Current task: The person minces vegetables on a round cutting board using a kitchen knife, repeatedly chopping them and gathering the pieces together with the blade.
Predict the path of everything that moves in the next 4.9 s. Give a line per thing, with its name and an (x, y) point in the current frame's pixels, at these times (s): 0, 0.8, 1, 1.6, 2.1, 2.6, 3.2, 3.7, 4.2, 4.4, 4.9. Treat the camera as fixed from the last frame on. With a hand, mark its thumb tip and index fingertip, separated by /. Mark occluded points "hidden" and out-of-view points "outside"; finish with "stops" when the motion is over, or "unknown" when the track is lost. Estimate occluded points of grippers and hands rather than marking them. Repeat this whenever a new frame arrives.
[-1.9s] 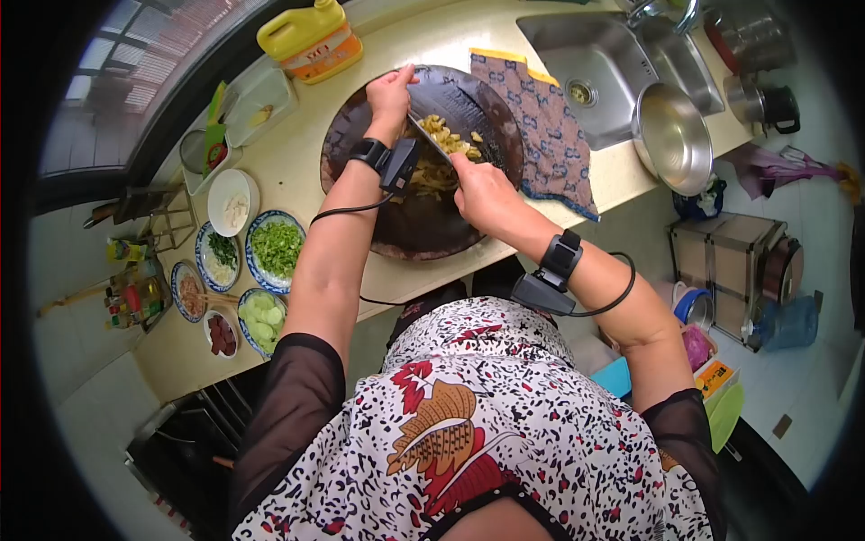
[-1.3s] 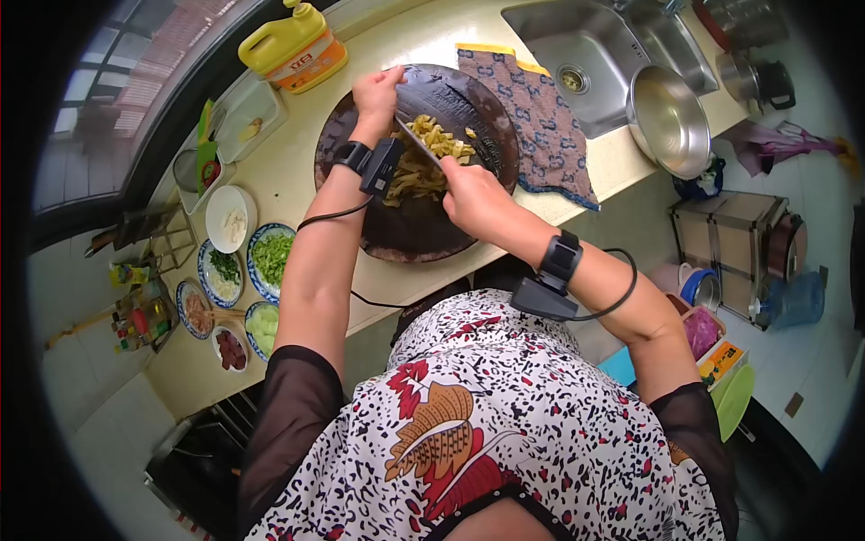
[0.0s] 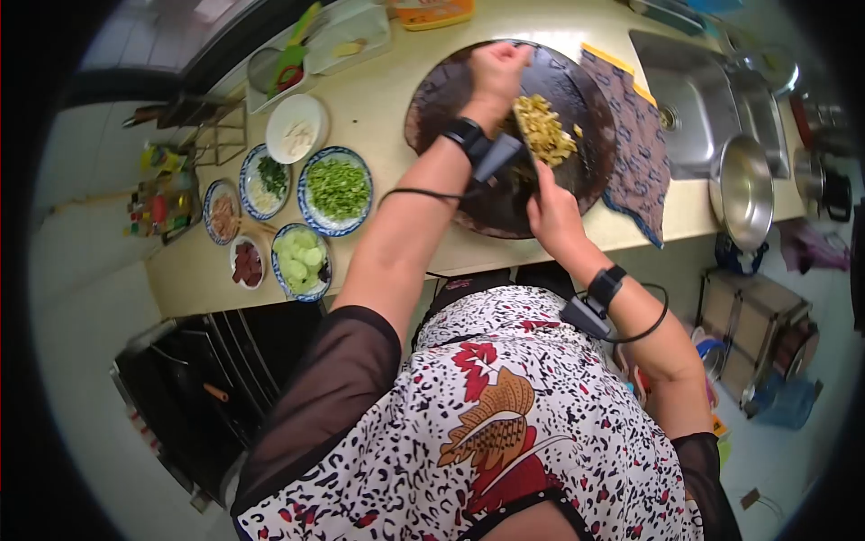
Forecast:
kitchen cleaver: (526, 141) (519, 136) (507, 132) (522, 122) (518, 121) (507, 130) (511, 144) (510, 147) (497, 141) (502, 146) (492, 147)
left hand: (528, 47)/(526, 61) (520, 39)/(518, 56) (512, 48)/(510, 65) (524, 43)/(520, 57) (520, 42)/(517, 57) (517, 51)/(512, 68) (519, 53)/(516, 69) (515, 55)/(511, 73) (496, 56)/(493, 72) (497, 46)/(497, 65) (486, 47)/(485, 66)
right hand: (538, 197)/(539, 163) (535, 198)/(540, 173) (525, 194)/(530, 176) (539, 182)/(542, 162) (534, 186)/(537, 165) (520, 196)/(524, 174) (525, 206)/(528, 188) (524, 206)/(529, 187) (513, 209)/(516, 189) (520, 208)/(525, 189) (513, 206)/(518, 190)

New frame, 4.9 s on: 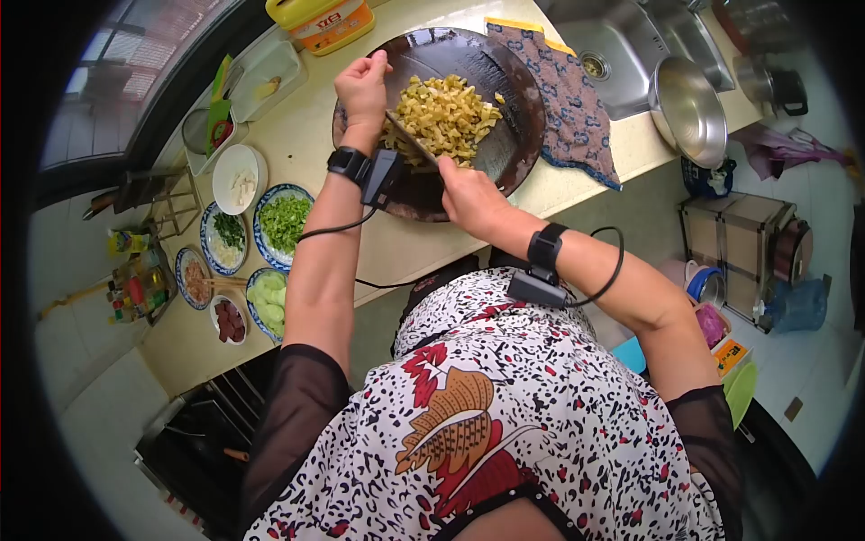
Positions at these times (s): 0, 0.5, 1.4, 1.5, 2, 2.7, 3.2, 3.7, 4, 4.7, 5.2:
kitchen cleaver: (414, 139) (405, 144) (401, 121) (396, 112) (416, 116) (405, 116) (407, 117) (420, 129) (416, 127) (416, 119) (413, 144)
left hand: (383, 49)/(388, 66) (372, 55)/(377, 73) (306, 96)/(324, 101) (306, 97)/(324, 101) (322, 100)/(338, 106) (318, 101)/(331, 107) (317, 98)/(333, 103) (319, 109)/(336, 115) (326, 104)/(341, 111) (318, 95)/(335, 99) (316, 123)/(334, 128)
right hand: (450, 190)/(450, 173) (442, 193)/(439, 174) (456, 127)/(459, 111) (450, 112)/(452, 97) (475, 123)/(471, 108) (455, 116)/(457, 101) (468, 119)/(464, 107) (482, 135)/(473, 117) (475, 131)/(471, 116) (472, 125)/(470, 109) (469, 148)/(465, 131)

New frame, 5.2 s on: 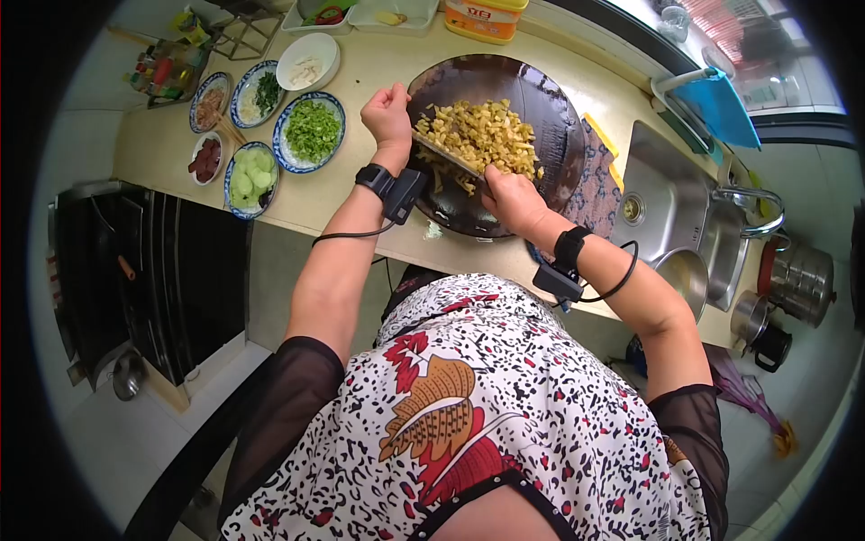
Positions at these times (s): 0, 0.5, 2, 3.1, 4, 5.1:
kitchen cleaver: (450, 158) (448, 168) (445, 181) (462, 143) (514, 125) (531, 133)
left hand: (400, 82)/(408, 97) (407, 86)/(411, 105) (402, 107)/(407, 123) (427, 65)/(430, 82) (500, 48)/(499, 64) (528, 55)/(523, 71)
right hand: (485, 195)/(493, 181) (481, 207)/(491, 195) (484, 221)/(491, 210) (491, 188)/(500, 176) (536, 173)/(544, 167) (543, 181)/(556, 174)

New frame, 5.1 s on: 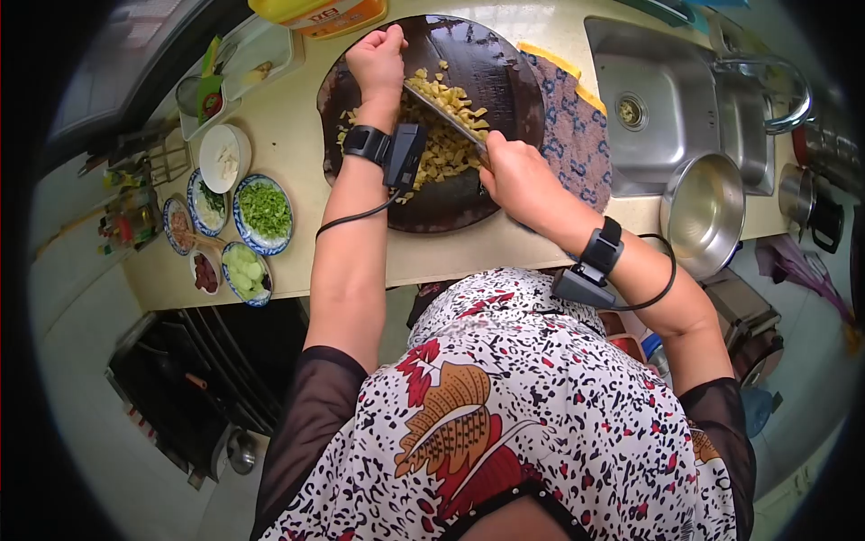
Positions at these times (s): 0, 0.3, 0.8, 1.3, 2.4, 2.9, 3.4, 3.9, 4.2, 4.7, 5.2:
kitchen cleaver: (447, 118) (452, 116) (457, 113) (457, 115) (409, 149) (395, 162) (378, 170) (368, 177) (388, 179) (366, 182) (366, 203)
left hand: (397, 27)/(403, 48) (400, 14)/(408, 37) (406, 11)/(413, 33) (406, 15)/(410, 37) (387, 48)/(383, 71) (372, 61)/(372, 83) (351, 66)/(351, 88) (341, 74)/(342, 97) (346, 81)/(352, 97) (266, 142)/(283, 135) (280, 184)/(297, 180)
right hand: (487, 168)/(498, 153) (495, 175)/(505, 160) (501, 169)/(513, 156) (495, 174)/(508, 158) (445, 211)/(456, 199) (435, 226)/(441, 216) (411, 230)/(422, 218) (402, 236)/(408, 229) (404, 226)/(422, 209) (404, 219)/(408, 207) (411, 231)/(422, 223)

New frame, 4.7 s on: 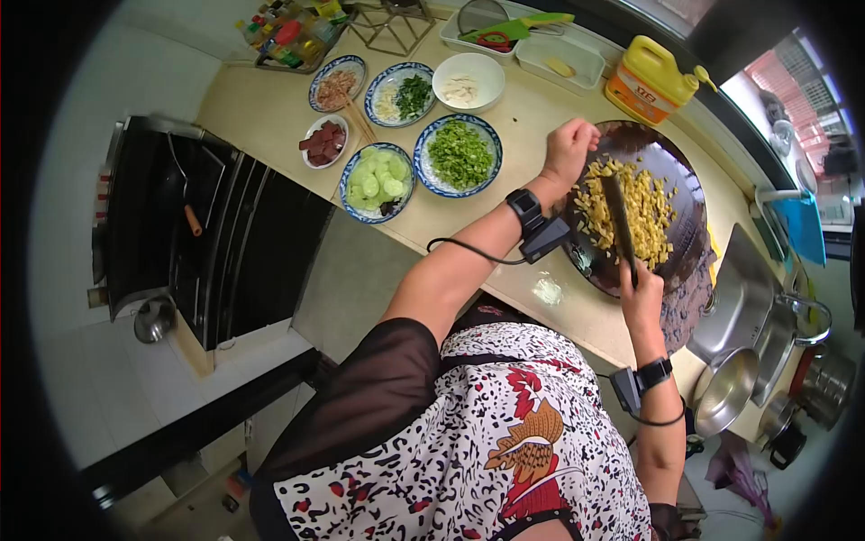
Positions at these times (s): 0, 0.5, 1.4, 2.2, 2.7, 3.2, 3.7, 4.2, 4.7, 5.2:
kitchen cleaver: (618, 219) (591, 230) (610, 169) (689, 254) (660, 242) (691, 214) (677, 201) (675, 198) (668, 195) (675, 205)
pile of chopped yellow-green vegetables: (627, 214) (627, 214) (627, 214) (648, 217) (643, 214) (642, 212) (642, 211) (651, 219) stops
left hand: (590, 126)/(598, 136) (544, 155)/(551, 166) (573, 214)/(573, 188) (614, 182)/(620, 173) (623, 177)/(643, 169) (613, 182)/(639, 174) (612, 185)/(640, 178) (645, 183)/(665, 179) (682, 143)/(683, 139) (684, 128)/(683, 142)
right hand: (625, 263)/(627, 257) (609, 274)/(613, 275) (613, 210)/(612, 220) (664, 280)/(654, 288) (637, 266)/(639, 270) (680, 248)/(679, 253) (667, 241)/(668, 242) (672, 241)/(672, 242) (665, 233)/(669, 235) (677, 250)/(684, 230)

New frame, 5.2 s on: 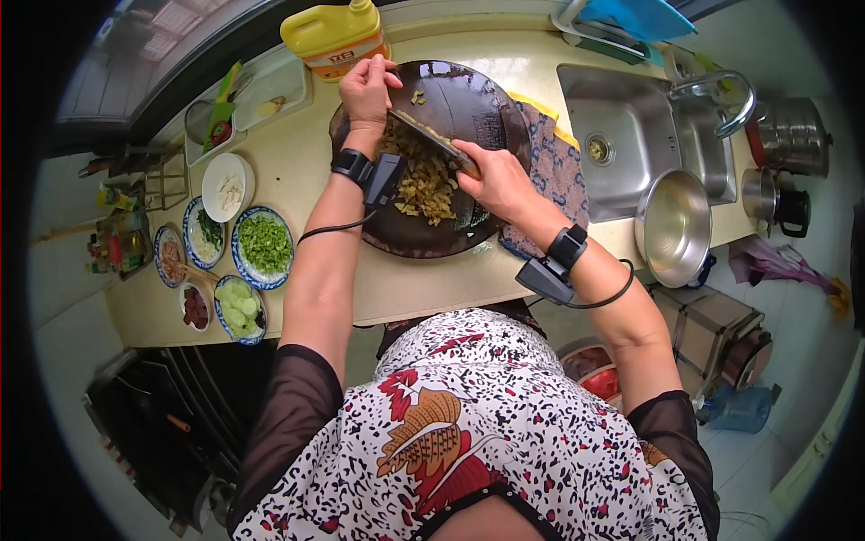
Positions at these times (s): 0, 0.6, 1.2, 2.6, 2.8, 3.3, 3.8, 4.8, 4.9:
kitchen cleaver: (428, 137) (421, 141) (409, 151) (404, 170) (409, 181) (409, 191) (443, 179) (457, 176) (456, 174)
left hand: (379, 56)/(394, 67) (365, 58)/(377, 71) (364, 80)/(373, 95) (353, 91)/(360, 109) (358, 106)/(366, 123) (358, 111)/(367, 129) (457, 70)/(457, 87) (472, 79)/(467, 96) (473, 76)/(470, 94)
right hand: (463, 178)/(460, 149) (462, 176)/(448, 145) (453, 187)/(438, 159) (450, 207)/(440, 181) (455, 219)/(444, 194) (452, 229)/(448, 210) (452, 236)/(462, 206) (465, 234)/(474, 209) (466, 234)/(475, 206)

